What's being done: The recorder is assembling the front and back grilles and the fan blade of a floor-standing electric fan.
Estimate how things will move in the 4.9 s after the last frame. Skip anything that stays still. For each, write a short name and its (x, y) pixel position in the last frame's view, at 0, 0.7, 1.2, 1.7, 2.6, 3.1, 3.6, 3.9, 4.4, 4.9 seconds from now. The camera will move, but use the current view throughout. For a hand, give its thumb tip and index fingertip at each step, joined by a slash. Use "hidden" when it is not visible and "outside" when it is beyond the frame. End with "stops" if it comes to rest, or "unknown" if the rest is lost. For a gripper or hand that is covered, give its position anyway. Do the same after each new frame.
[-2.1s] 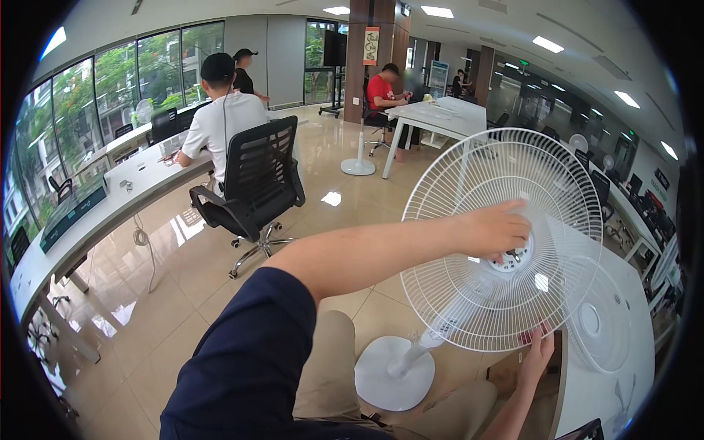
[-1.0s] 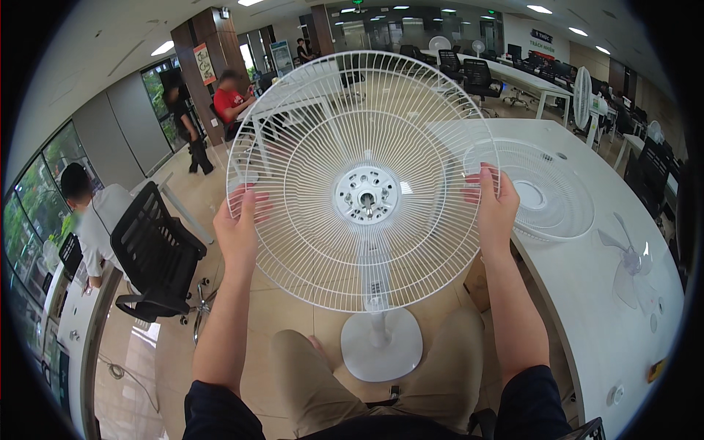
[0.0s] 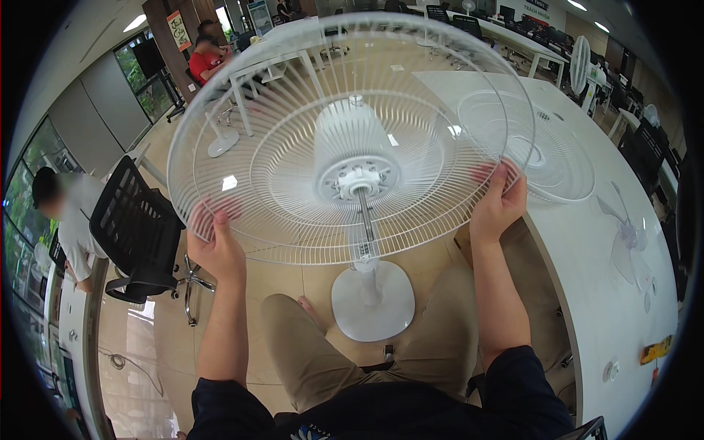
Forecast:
white wire rear fan grille: (357, 176) (384, 190) (352, 175) (366, 175) stops
clear plastic fan blade: (628, 234) (628, 234) (628, 234) (631, 241) (613, 225) (591, 235) (516, 262) (341, 294) (320, 372) (390, 359)
left hand: (218, 211)/(207, 196) (216, 216)/(215, 203) (230, 219)/(232, 206) (304, 242)/(304, 230) (377, 324)/(376, 313) (388, 315)/(386, 306) (424, 353)/(414, 310) (372, 422)/(316, 356) (316, 393)/(297, 354) (335, 395)/(362, 353)
right hand: (499, 167)/(494, 160) (495, 171)/(490, 160) (523, 230)/(528, 218) (620, 252)/(625, 248) (603, 236)/(613, 228) unknown

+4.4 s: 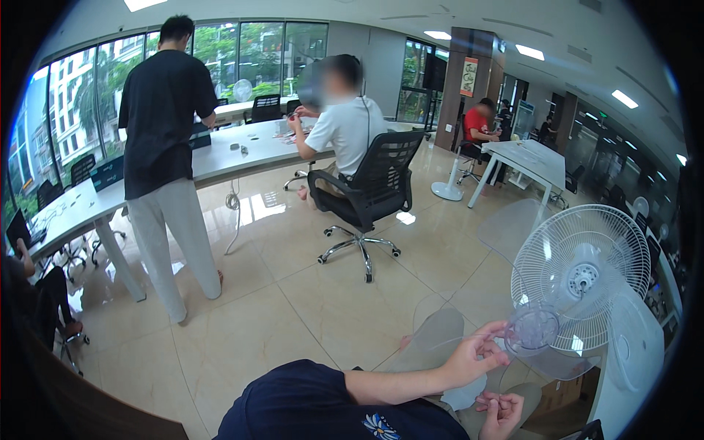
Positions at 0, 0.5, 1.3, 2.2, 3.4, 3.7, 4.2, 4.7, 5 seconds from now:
clear plastic fan blade: (535, 328) (557, 348) (551, 382) (529, 378) (574, 299) (574, 297) (568, 295) (571, 299) (571, 311)
left hand: (501, 348)/(507, 323) (528, 346)/(539, 343) (530, 369)/(529, 386) (467, 349)/(476, 349) (522, 261)/(525, 262) (522, 238)/(521, 232) (523, 251)/(521, 232) (513, 255)/(522, 234) (516, 261)/(527, 239)
right hand: (493, 402)/(500, 397) (537, 406)/(557, 383) (521, 398)/(571, 371) (507, 391)/(545, 371) (588, 341)/(599, 338) (575, 343)/(581, 346) (556, 339)/(558, 345) (559, 336)/(559, 340) (553, 342)/(554, 345)

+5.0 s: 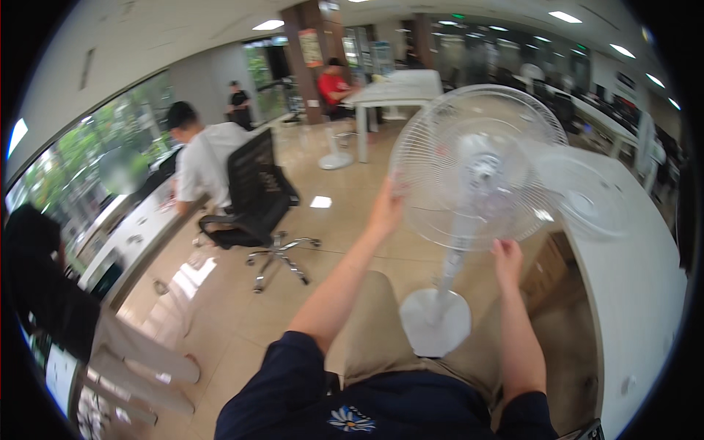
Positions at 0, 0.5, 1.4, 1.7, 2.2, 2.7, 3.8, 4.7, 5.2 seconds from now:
clear plastic fan blade: (492, 205) (491, 198) (483, 183) (490, 190) (483, 191) stops
small white blade cap: (627, 385) (627, 385) (627, 385) (627, 385) (627, 385) (627, 385) (474, 320) (450, 331) (448, 327)
left hand: (401, 195)/(398, 169) (392, 197)/(390, 172) (411, 198)/(416, 185) (417, 200)/(422, 190) (435, 338)/(434, 329) (428, 341)/(430, 331) (451, 325)/(461, 324) (450, 320)/(450, 328) (450, 325)/(450, 329)
right hand: (494, 241)/(497, 243) (492, 226)/(511, 202) (480, 188)/(506, 166) (490, 196)/(514, 171) (462, 334)/(468, 327) (576, 348)/(583, 336) (465, 326)/(468, 315) (449, 339)/(452, 325) (447, 336)/(453, 325)

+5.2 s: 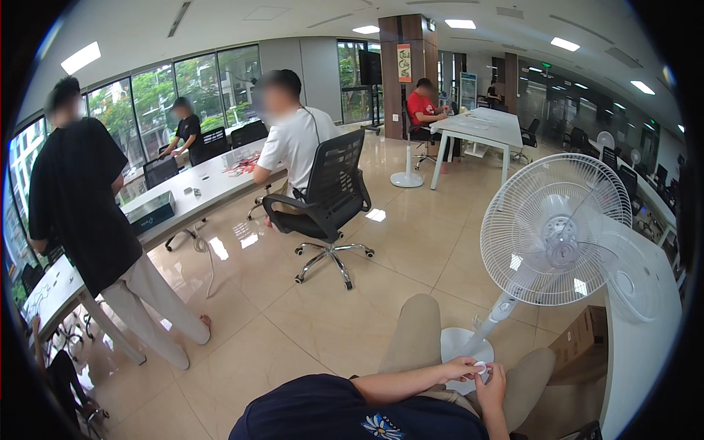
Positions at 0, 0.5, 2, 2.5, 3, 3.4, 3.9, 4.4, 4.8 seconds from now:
small white blade cap: (481, 368) (482, 365) (491, 348) (525, 307) (552, 252) (554, 250) stops
left hand: (485, 367)/(481, 371) (485, 362)/(479, 369) (489, 357)/(491, 339) (521, 315)/(528, 298) (544, 261)/(554, 247) (547, 258)/(555, 246) (550, 260)/(558, 248) stops
right hand: (478, 376)/(488, 368) (478, 371)/(487, 363) (487, 360)/(499, 343) (523, 318)/(535, 300) (570, 298)/(584, 282) (579, 296)/(586, 287) (579, 295)/(586, 288) (606, 256)/(611, 249) (603, 252)/(603, 244)

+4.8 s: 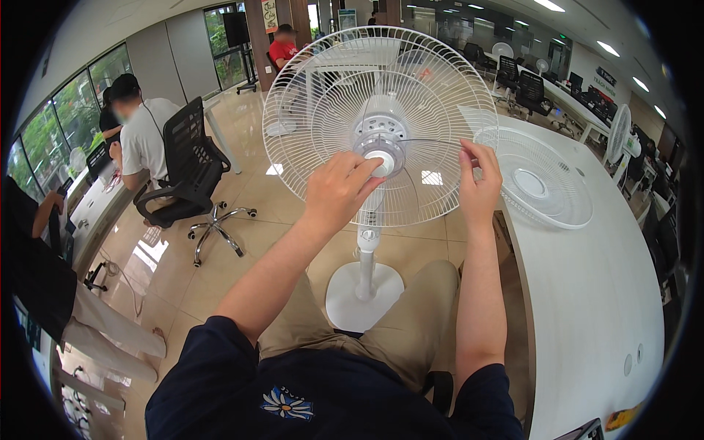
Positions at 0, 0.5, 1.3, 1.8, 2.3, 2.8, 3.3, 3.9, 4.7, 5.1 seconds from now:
right hand: (463, 152)/(461, 142) (360, 310)/(368, 305) (356, 316)/(361, 311) (359, 316)/(364, 311) (410, 248)/(411, 245) (444, 175)/(448, 162) (440, 169)/(457, 149) (454, 157)/(456, 154) (352, 296)/(360, 300) (347, 305)/(357, 309)

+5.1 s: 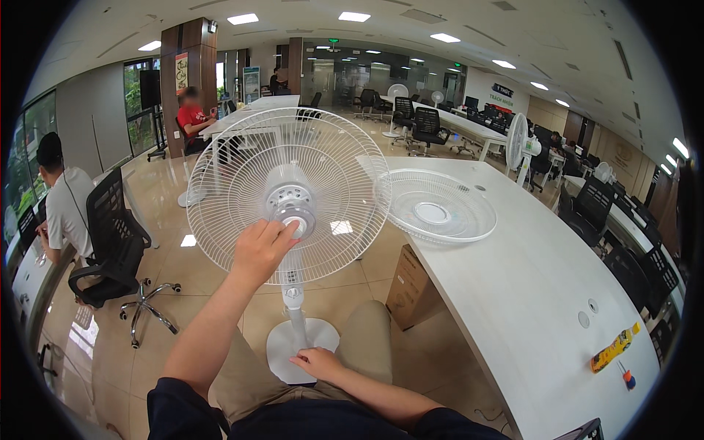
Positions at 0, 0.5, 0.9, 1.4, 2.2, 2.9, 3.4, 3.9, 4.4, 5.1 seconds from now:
clear plastic fan blade: (294, 221) (294, 221) (294, 221) (294, 221) (294, 221) (294, 221) (294, 221) (294, 221) (294, 221) (277, 230)
left hand: (293, 244)/(296, 225) (296, 247)/(300, 224) (296, 252)/(296, 228) (300, 249)/(302, 228) (304, 254)/(307, 245) (305, 264)/(308, 257) (303, 266)/(307, 258) (291, 242)/(294, 232) (292, 244)/(294, 231) (288, 248)/(298, 230)
right hand: (292, 360)/(302, 363) (291, 365)/(301, 368) (291, 368)/(301, 370) (291, 370)/(300, 370) (292, 373)/(300, 372) (294, 375)/(301, 374) (294, 376)/(301, 374) (295, 378)/(301, 374) (295, 376)/(301, 372) (349, 226)/(352, 212)

